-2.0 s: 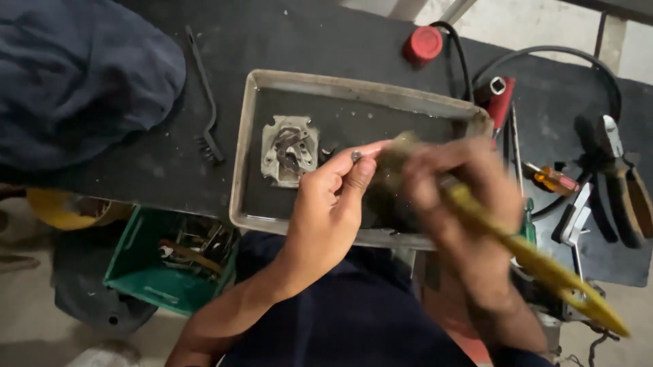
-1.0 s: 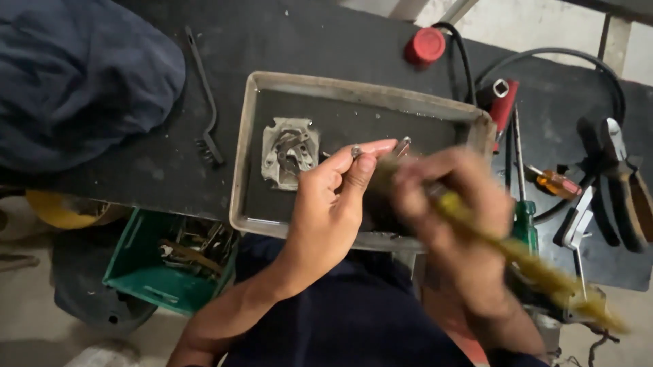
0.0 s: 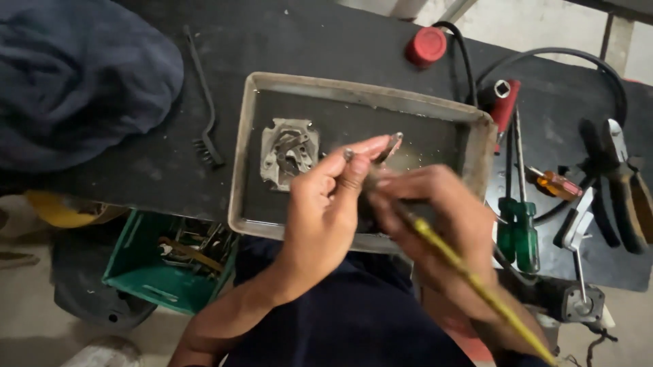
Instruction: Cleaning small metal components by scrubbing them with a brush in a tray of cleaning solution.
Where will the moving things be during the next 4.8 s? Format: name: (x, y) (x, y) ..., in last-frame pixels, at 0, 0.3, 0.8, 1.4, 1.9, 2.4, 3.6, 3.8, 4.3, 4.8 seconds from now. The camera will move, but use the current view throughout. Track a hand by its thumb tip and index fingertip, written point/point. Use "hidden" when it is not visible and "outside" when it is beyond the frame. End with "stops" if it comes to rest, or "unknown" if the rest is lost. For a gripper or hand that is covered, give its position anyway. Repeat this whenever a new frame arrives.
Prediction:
yellow-handled paintbrush: (444, 250) (450, 254) (469, 237) (474, 229) (486, 222) (472, 227) (498, 237) (499, 237) (486, 237) (425, 269)
curved flat metal part: (382, 157) (384, 162) (391, 156) (381, 155) (379, 163) (389, 146) (364, 145) (353, 160) (386, 164) (370, 167)
left hand: (364, 159)/(386, 140) (365, 160)/(393, 143) (366, 159)/(395, 139) (360, 157)/(388, 132) (362, 159)/(389, 142) (366, 156)/(389, 134) (369, 155)/(379, 153) (379, 160)/(392, 151) (372, 157)/(388, 148) (351, 157)/(364, 148)
right hand: (375, 208)/(384, 194) (374, 213)/(389, 208) (386, 192)/(405, 187) (397, 180)/(414, 176) (414, 170)/(420, 156) (387, 187)/(412, 182) (416, 185)/(440, 174) (416, 185)/(441, 177) (410, 186)/(441, 169) (351, 243)/(362, 225)

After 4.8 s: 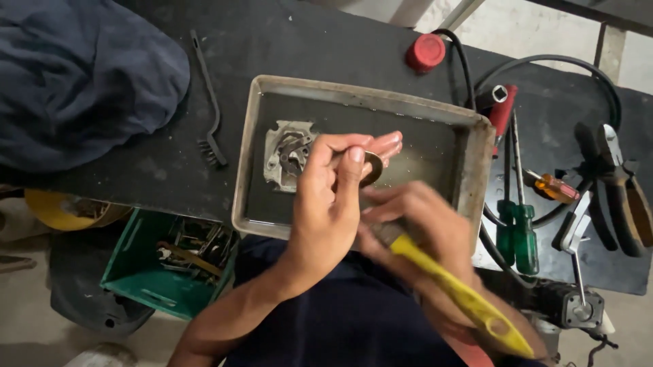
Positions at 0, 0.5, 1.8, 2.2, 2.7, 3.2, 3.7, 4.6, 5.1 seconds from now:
yellow-handled paintbrush: (428, 265) (423, 271) (461, 238) (463, 227) (465, 236) (466, 228) (482, 232) (471, 210) (476, 204)
curved flat metal part: (375, 165) (376, 167) (376, 160) (374, 168) (375, 159) (387, 147) (383, 159) (384, 155) hidden
left hand: (357, 155)/(369, 147) (360, 154)/(374, 147) (369, 158)/(387, 151) (364, 157)/(385, 149) (367, 158)/(388, 151) (364, 159)/(378, 145) (376, 168)/(385, 150) (369, 165)/(381, 151) (367, 164)/(378, 146)
right hand: (356, 240)/(367, 222) (357, 244)/(370, 233) (383, 196)/(411, 190) (385, 175)/(412, 180) (380, 187)/(402, 188) (387, 185)/(409, 181) (411, 167)/(427, 172) (403, 165)/(424, 186) (407, 152)/(428, 172)

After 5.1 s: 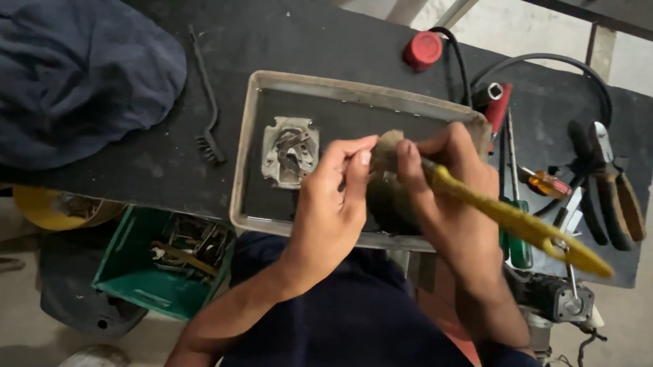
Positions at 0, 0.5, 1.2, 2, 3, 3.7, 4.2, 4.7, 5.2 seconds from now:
yellow-handled paintbrush: (471, 198) (476, 189) (495, 192) (499, 194) (498, 207) (525, 230) (500, 222) (505, 203) (511, 195)
curved flat metal part: hidden hidden (399, 156) (389, 160) (386, 149) (389, 159) (378, 164) (380, 165) (383, 167)
left hand: (364, 159)/(374, 142) (366, 160)/(375, 144) (369, 154)/(385, 146) (372, 162)/(383, 156) (377, 153)/(389, 147) (388, 169)/(385, 186) (380, 167)/(379, 182) (380, 171)/(390, 181) (390, 171)/(400, 180)
right hand: (404, 147)/(424, 167) (406, 143)/(424, 159) (413, 164)/(401, 163) (414, 177)/(404, 165) (409, 195)/(407, 175) (440, 201)/(445, 189) (408, 192)/(407, 174) (409, 180)/(411, 169) (412, 171)/(416, 161)

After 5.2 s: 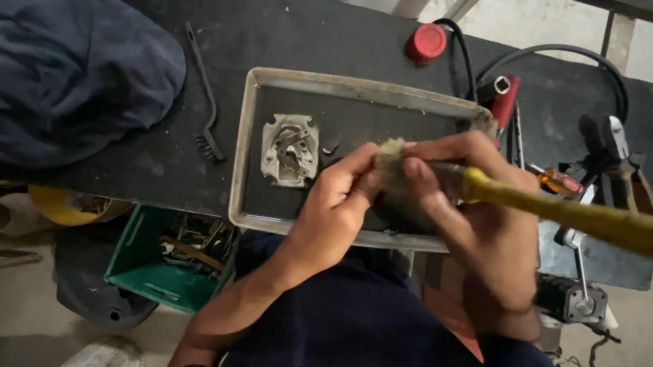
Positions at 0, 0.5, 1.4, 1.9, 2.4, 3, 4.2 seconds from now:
yellow-handled paintbrush: (510, 197) (553, 187) (501, 167) (533, 159) stops
curved flat metal part: (380, 166) (382, 167) (383, 149) (386, 137) (434, 155) (415, 153) (398, 143)
small black wire brush: (208, 92) (208, 92) (208, 92) (208, 92) (208, 92) (258, 90) (445, 137)
left hand: (387, 170)/(398, 179) (378, 167)/(372, 191) (375, 154)/(379, 125) (378, 168)/(358, 112) (432, 186)/(418, 126) (421, 160)/(419, 128) (393, 163)/(406, 133)
right hand: (408, 170)/(413, 160) (461, 140)/(464, 140) (513, 148)/(515, 136) (539, 176)/(542, 144) (533, 166)/(541, 111) (267, 94)/(274, 89) (430, 156)/(438, 133)

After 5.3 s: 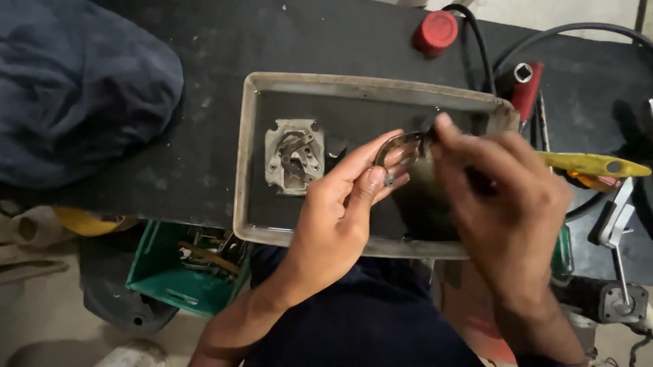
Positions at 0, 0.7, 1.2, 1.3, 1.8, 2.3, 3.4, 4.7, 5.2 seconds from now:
curved flat metal part: (386, 149) (385, 143) (381, 143) (384, 144) (398, 152) (395, 163) (396, 183) (409, 177) (408, 177)
small black wire brush: (469, 171) (470, 162) (485, 155) (485, 139) (509, 100) (506, 94) (439, 170) (488, 131) (484, 138)
left hand: (381, 172)/(397, 135) (380, 168)/(390, 130) (394, 176)/(389, 126) (396, 177)/(393, 127) (405, 188)/(403, 134) (401, 192)/(400, 139) (403, 191)/(379, 151) (407, 192)/(395, 152) (405, 192)/(395, 151)
right hand: (431, 142)/(438, 129) (435, 164)/(451, 122) (452, 167)/(460, 144) (487, 143)/(494, 133) (412, 162)/(414, 160) (428, 131)/(419, 144) (477, 139)/(447, 157) (511, 118)/(484, 124) (507, 128)/(480, 132)

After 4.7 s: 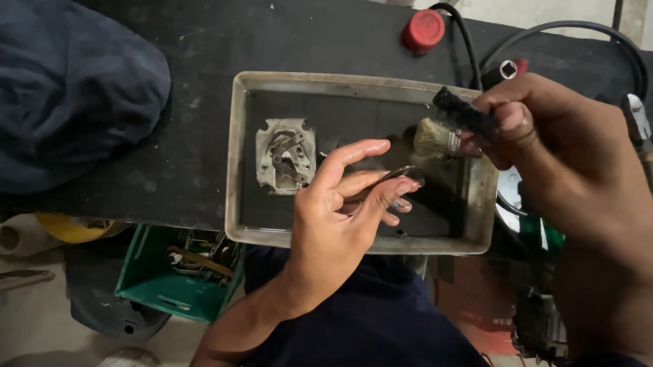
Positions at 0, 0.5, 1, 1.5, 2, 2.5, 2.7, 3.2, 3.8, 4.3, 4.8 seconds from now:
small black wire brush: (480, 122) (477, 130) (535, 104) (531, 96) (533, 91) (552, 87) (564, 86) (561, 86) (572, 106) (563, 51) (449, 73)
right hand: (500, 112)/(474, 119) (496, 121)/(469, 126) (586, 66)/(532, 157) (553, 74)/(540, 136) (593, 36)/(542, 136) (598, 46)/(561, 137) (597, 38)/(578, 133) (597, 30)/(577, 125) (518, 80)/(564, 57) (579, 67)/outside (462, 82)/(416, 8)

